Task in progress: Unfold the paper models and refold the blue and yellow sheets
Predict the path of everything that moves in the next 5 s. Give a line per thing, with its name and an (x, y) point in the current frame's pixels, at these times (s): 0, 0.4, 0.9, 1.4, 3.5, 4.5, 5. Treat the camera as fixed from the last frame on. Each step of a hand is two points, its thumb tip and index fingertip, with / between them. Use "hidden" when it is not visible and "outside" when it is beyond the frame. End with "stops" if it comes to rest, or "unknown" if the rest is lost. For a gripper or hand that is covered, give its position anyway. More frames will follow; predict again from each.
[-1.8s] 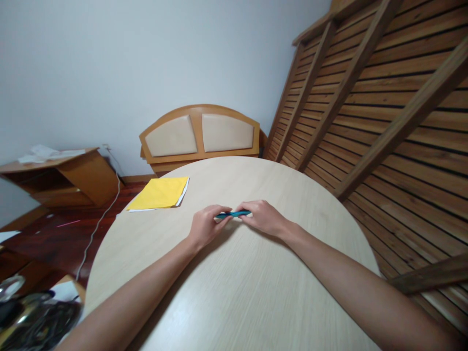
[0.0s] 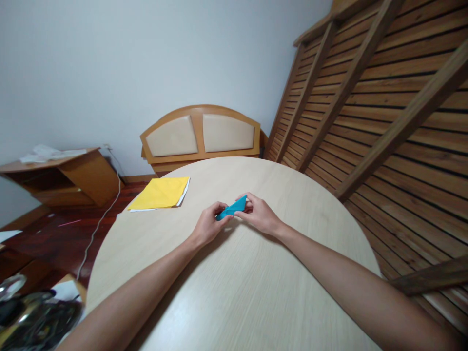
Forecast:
blue folded paper model: (234, 208) (233, 207) (230, 210) (246, 182) hidden (279, 170) (279, 170)
left hand: (233, 216)/(230, 212) (230, 215)/(229, 212) (223, 215)/(227, 207) (221, 217)/(220, 205) (220, 214)/(222, 210) (184, 200)/(183, 192) (174, 204)/(174, 200)
right hand: (234, 214)/(236, 204) (239, 209)/(238, 196) (247, 211)/(241, 211) (261, 188)/(258, 188) unknown

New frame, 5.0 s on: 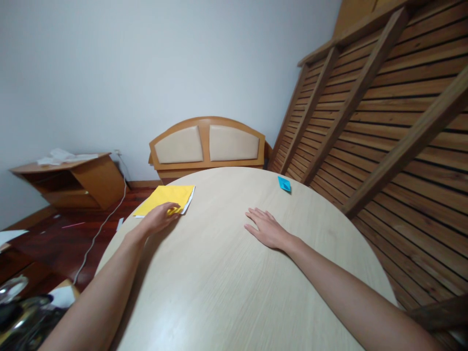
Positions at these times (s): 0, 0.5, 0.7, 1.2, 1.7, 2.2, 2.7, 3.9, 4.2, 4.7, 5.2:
yellow paper sheet: (166, 199) (166, 199) (167, 198) (208, 212) (238, 235) (249, 252) (248, 246) (244, 235) (240, 233) (240, 229) (237, 225)
left hand: (181, 214)/(180, 209) (178, 212)/(179, 213) (175, 206)/(178, 206) (224, 229)/(228, 232) (238, 239)/(244, 231) (240, 244)/(238, 224) (238, 241)/(233, 220) (237, 239)/(235, 222) (235, 237)/(233, 220) (226, 229)/(226, 217) (235, 241)/(235, 224)
right hand: (245, 226)/(245, 214) (245, 226)/(245, 214) (245, 226)/(245, 214) (249, 221)/(248, 212) (251, 224)/(251, 213) (240, 231)/(237, 218) (248, 229)/(249, 214) (254, 225)/(254, 211) (237, 248)/(232, 226) (251, 229)/(251, 214) (247, 254)/(239, 226)

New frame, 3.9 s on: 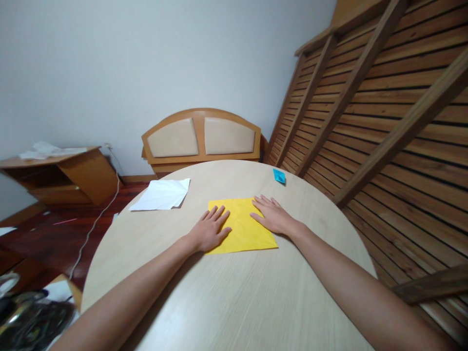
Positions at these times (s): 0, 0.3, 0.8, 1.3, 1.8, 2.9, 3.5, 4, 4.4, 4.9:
yellow paper sheet: (238, 224) (234, 222) (235, 219) (232, 215) (232, 214) (235, 212) stops
left hand: (231, 228)/(229, 212) (229, 227)/(227, 211) (221, 219)/(220, 207) (229, 230)/(229, 214) (231, 239)/(231, 217) (231, 234)/(234, 220) (230, 229)/(233, 221) (230, 230)/(233, 222) (231, 238)/(234, 222) (221, 230)/(231, 218)
right hand: (248, 214)/(248, 202) (231, 236)/(227, 216) (245, 218)/(246, 204) (241, 242)/(233, 216) (241, 241)/(234, 216) (256, 236)/(247, 220) (258, 234)/(248, 220) (257, 229)/(255, 230) unknown

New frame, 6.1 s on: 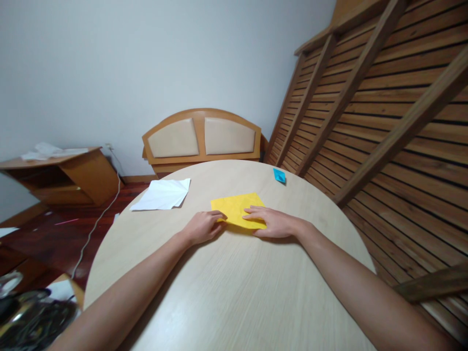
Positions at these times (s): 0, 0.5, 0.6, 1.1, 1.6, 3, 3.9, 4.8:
yellow paper sheet: (238, 211) (239, 206) (238, 206) (236, 206) (235, 212) (231, 237) (227, 236) (217, 229)
left hand: (222, 226)/(228, 223) (218, 213)/(215, 221) (218, 211)/(214, 219) (216, 213)/(210, 192) (222, 212)/(220, 216) (227, 226)/(233, 215) (220, 220)/(222, 209) (211, 213)/(218, 208)
right hand: (254, 235)/(242, 218) (259, 213)/(252, 211) (257, 209)/(253, 205) (256, 205)/(258, 190) (236, 228)/(232, 214) (236, 241)/(233, 215) (250, 289)/(227, 242) (234, 265)/(221, 246)

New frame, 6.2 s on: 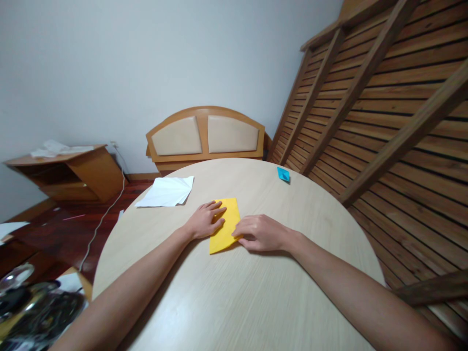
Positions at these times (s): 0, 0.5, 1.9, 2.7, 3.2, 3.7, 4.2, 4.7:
yellow paper sheet: (226, 225) (229, 228) (240, 211) (240, 217) (240, 217) (238, 215) (239, 220) (239, 219)
left hand: (223, 220)/(226, 209) (227, 224)/(230, 212) (230, 221)/(228, 202) (234, 228)/(236, 212) (236, 232)/(243, 221) (230, 219)/(233, 217) (233, 234)/(236, 213) (235, 231)/(242, 223)
right hand: (241, 241)/(233, 241) (244, 240)/(236, 237) (248, 214)/(249, 195) (246, 219)/(243, 206) (240, 227)/(237, 209) (247, 232)/(242, 218) (242, 238)/(236, 217) (244, 239)/(239, 219)

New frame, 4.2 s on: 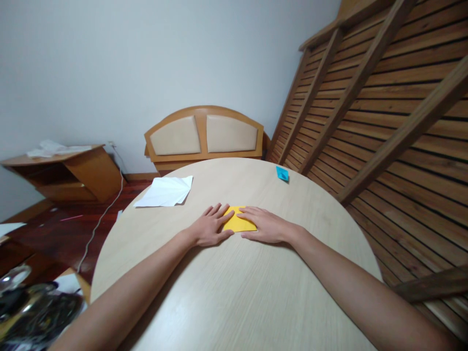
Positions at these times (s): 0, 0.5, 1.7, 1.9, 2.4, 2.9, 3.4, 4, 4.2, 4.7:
yellow paper sheet: (238, 219) (239, 217) (238, 219) (238, 220) (230, 211) (230, 202) (231, 203) (239, 210) stops
left hand: (233, 233)/(235, 212) (235, 230)/(242, 222) (229, 223)/(233, 223) (228, 217)/(230, 220) (219, 198)/(217, 201) (212, 193)/(209, 196) (213, 198)/(205, 190) (237, 228)/(240, 210) (237, 228)/(239, 213) (236, 226)/(237, 224)
right hand: (241, 237)/(236, 216) (244, 238)/(238, 218) (245, 224)/(241, 221) (246, 216)/(240, 212) (244, 217)/(248, 189) (246, 210)/(245, 200) (251, 205)/(249, 205) (255, 202)/(252, 196) (257, 201)/(250, 202) (256, 224)/(245, 215)

